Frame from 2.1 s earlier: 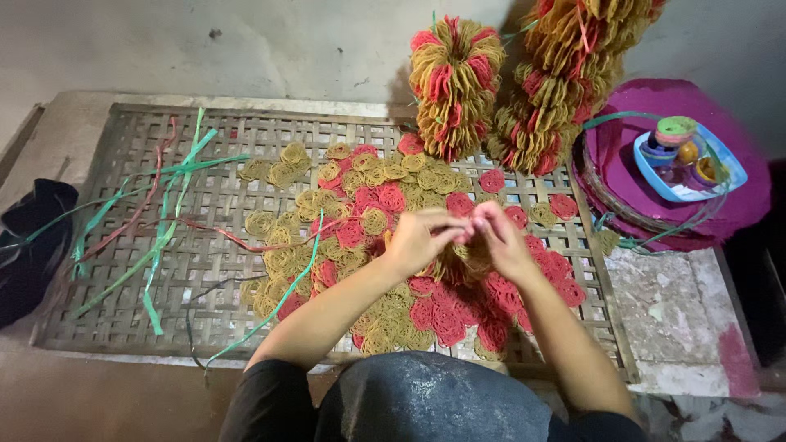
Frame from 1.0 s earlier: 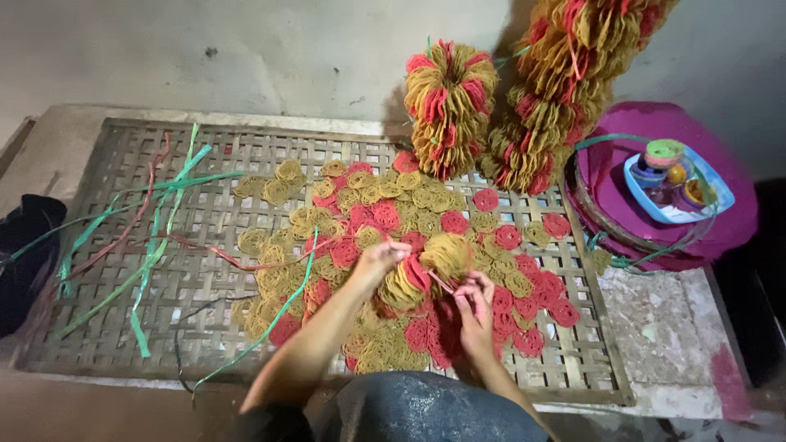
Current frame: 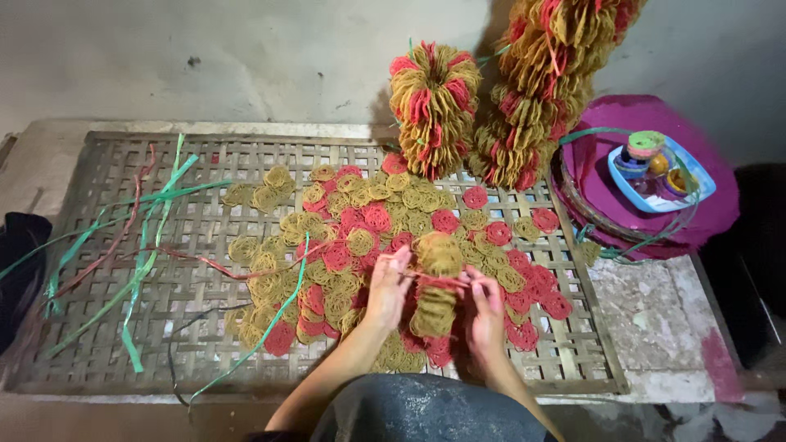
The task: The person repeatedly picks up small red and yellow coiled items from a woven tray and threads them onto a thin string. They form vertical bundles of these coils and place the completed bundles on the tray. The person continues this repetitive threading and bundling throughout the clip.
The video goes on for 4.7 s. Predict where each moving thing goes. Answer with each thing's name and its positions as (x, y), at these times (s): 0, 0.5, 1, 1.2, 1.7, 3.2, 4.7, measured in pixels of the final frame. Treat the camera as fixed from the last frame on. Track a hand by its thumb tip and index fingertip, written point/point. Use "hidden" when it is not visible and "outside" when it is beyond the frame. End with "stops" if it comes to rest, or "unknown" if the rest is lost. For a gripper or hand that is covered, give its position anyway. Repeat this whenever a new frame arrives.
tied bundle of red and yellow coils: (435, 285) (439, 321) (439, 299) (449, 274) (446, 281) (504, 381) (484, 359)
left hand: (395, 262)/(400, 260) (408, 283)/(414, 286) (403, 278)/(409, 281) (405, 259)/(411, 264) (413, 239)/(415, 243) (507, 330)/(510, 320) (492, 327)/(494, 326)
right hand: (473, 283)/(468, 283) (474, 309)/(471, 310) (475, 295)/(472, 296) (499, 281)/(497, 282) (488, 268)/(487, 270) (515, 318)/(514, 322) (509, 312)/(506, 310)

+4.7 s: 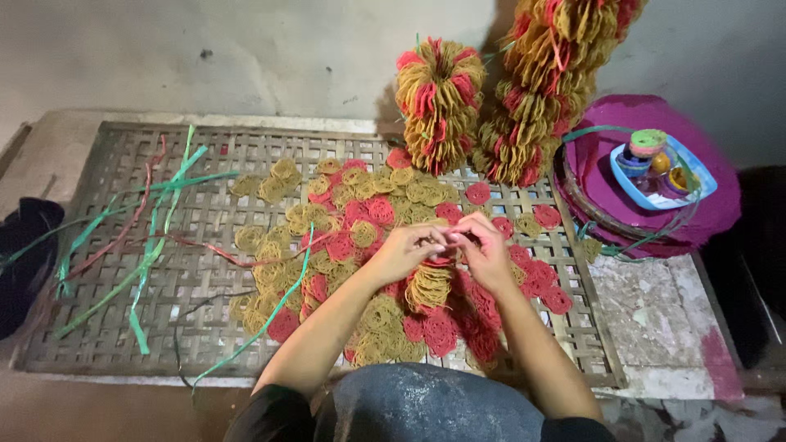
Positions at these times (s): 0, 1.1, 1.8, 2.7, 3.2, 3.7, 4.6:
tied bundle of red and yellow coils: (431, 277) (435, 240) (418, 197) (386, 172) (383, 173) (380, 165) (390, 108)
left hand: (440, 248)/(442, 248) (444, 210)/(449, 207) (394, 165)/(396, 165) (375, 156)/(389, 162) (355, 150)/(384, 157) (338, 142)/(369, 147) (333, 123)/(338, 116)
right hand: (456, 235)/(453, 233) (452, 209)/(456, 200) (447, 197)/(454, 197) (393, 175)/(393, 167) (399, 164)/(411, 150) (407, 163)/(419, 149) (410, 86)/(399, 89)

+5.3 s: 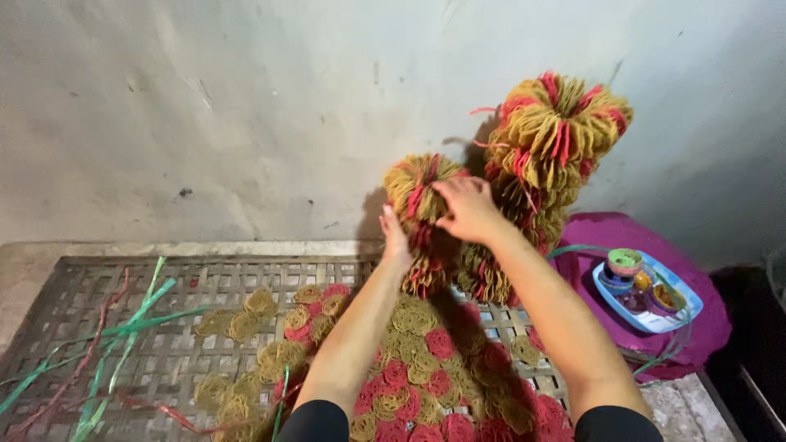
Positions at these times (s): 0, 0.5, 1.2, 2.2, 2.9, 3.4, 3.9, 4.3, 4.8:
tied bundle of red and yellow coils: (424, 187) (416, 199) (424, 204) (415, 218) (403, 224) (359, 217) stops
red plastic string: (184, 424) (184, 424) (184, 424) (184, 424) (184, 424) (184, 424) (175, 416) outside outside
left hand: (384, 194)/(399, 201) (372, 208)/(405, 200) (397, 218)/(375, 210) outside outside outside outside outside outside
right hand: (426, 224)/(423, 174) (412, 231)/(421, 186) (413, 275)/(432, 266) (391, 371)/(401, 335) (383, 296)/(391, 250) outside outside outside outside

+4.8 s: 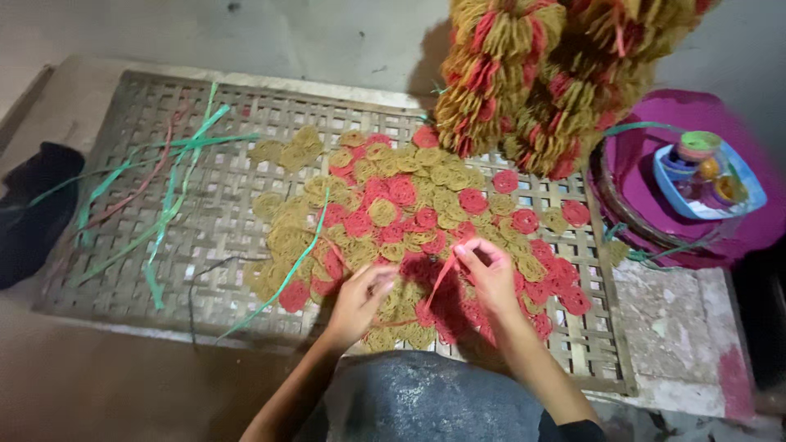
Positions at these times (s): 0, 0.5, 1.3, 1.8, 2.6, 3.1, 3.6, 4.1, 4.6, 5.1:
red plastic string: (440, 282) (431, 286) (436, 282) (465, 281) (512, 281) (521, 330) (558, 311) stops
yellow coil: hidden hidden hidden hidden hidden hidden hidden (398, 215) (391, 209) (419, 254)
left hand: (393, 286)/(397, 271) (435, 264)/(436, 261) (426, 260)/(425, 259) unknown
right hand: (460, 249)/(458, 255) (445, 266)/(445, 265) (464, 251)/(464, 251) unknown

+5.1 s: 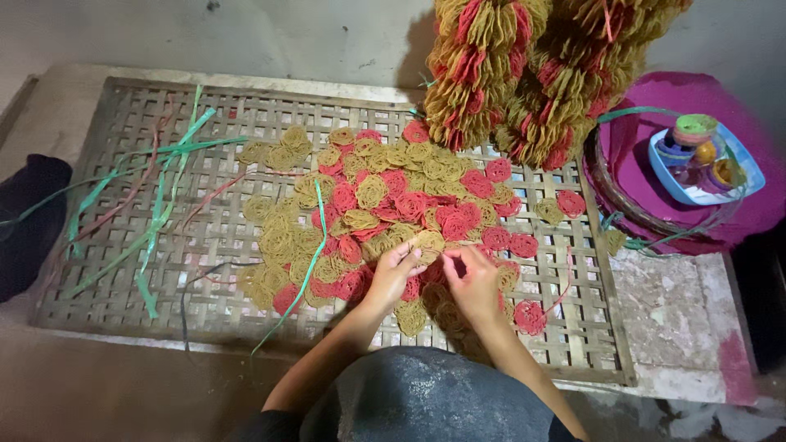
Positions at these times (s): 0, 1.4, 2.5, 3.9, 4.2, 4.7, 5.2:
red plastic string: (562, 295) (576, 361) (579, 332) (643, 312) (648, 316) (647, 306) (644, 296)
yellow coil: (425, 246) (548, 277) (544, 253) (530, 256) (533, 258) (559, 264) hidden
left hand: (418, 249)/(424, 235) (533, 281)/(539, 265) (530, 260)/(534, 243) (529, 255)/(531, 247) (528, 256)/(532, 244) (543, 267)/(555, 264) (594, 245)/(601, 245)
right hand: (446, 255)/(449, 253) (569, 297)/(570, 290) (565, 271)/(562, 262) (572, 277)/(570, 271) (571, 275)/(573, 271) (575, 273)/(580, 258) (594, 259)/(589, 256)

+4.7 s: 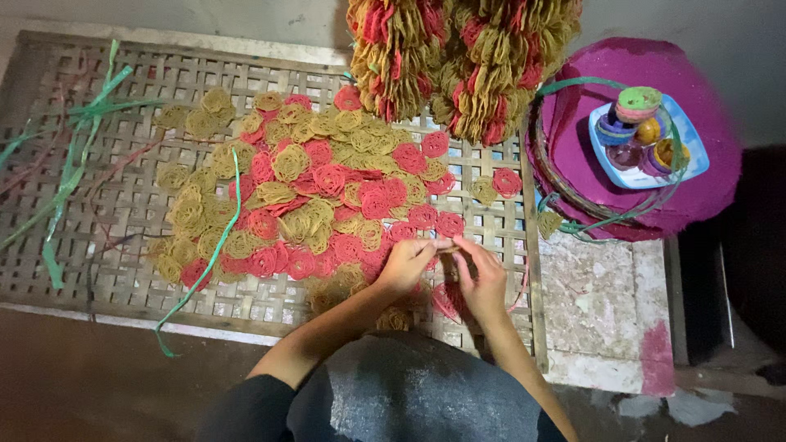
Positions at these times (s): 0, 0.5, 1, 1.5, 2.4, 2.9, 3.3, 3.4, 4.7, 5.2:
red plastic string: (518, 295) (524, 284) (535, 283) (529, 283) (529, 291) (529, 293) (532, 287) (536, 280) (532, 289) (529, 291)
yellow coil: (484, 192) (484, 192) (493, 184) (458, 206) (462, 229) (461, 260) (456, 253) hidden hidden hidden
yellow coil: hidden hidden hidden hidden hidden hidden (420, 187) (433, 182) (449, 213) (449, 212)
left hand: (432, 249)/(448, 246) (478, 229)/(489, 229) (495, 182)/(497, 151) (448, 200)/(456, 188) (455, 229)/(469, 224) (474, 230)/(487, 214) (416, 183)/(414, 170) (422, 184)/(423, 180) (440, 216)/(444, 202) (437, 215)/(441, 202)
right hand: (456, 257)/(459, 242) (481, 243)/(479, 240) (492, 231)/(488, 225) (460, 231)/(458, 235) (462, 234)/(460, 237) (483, 240)/(480, 234) (469, 237)/(463, 237) (461, 234)/(456, 235) (456, 230)/(452, 233) (453, 225)/(450, 229)

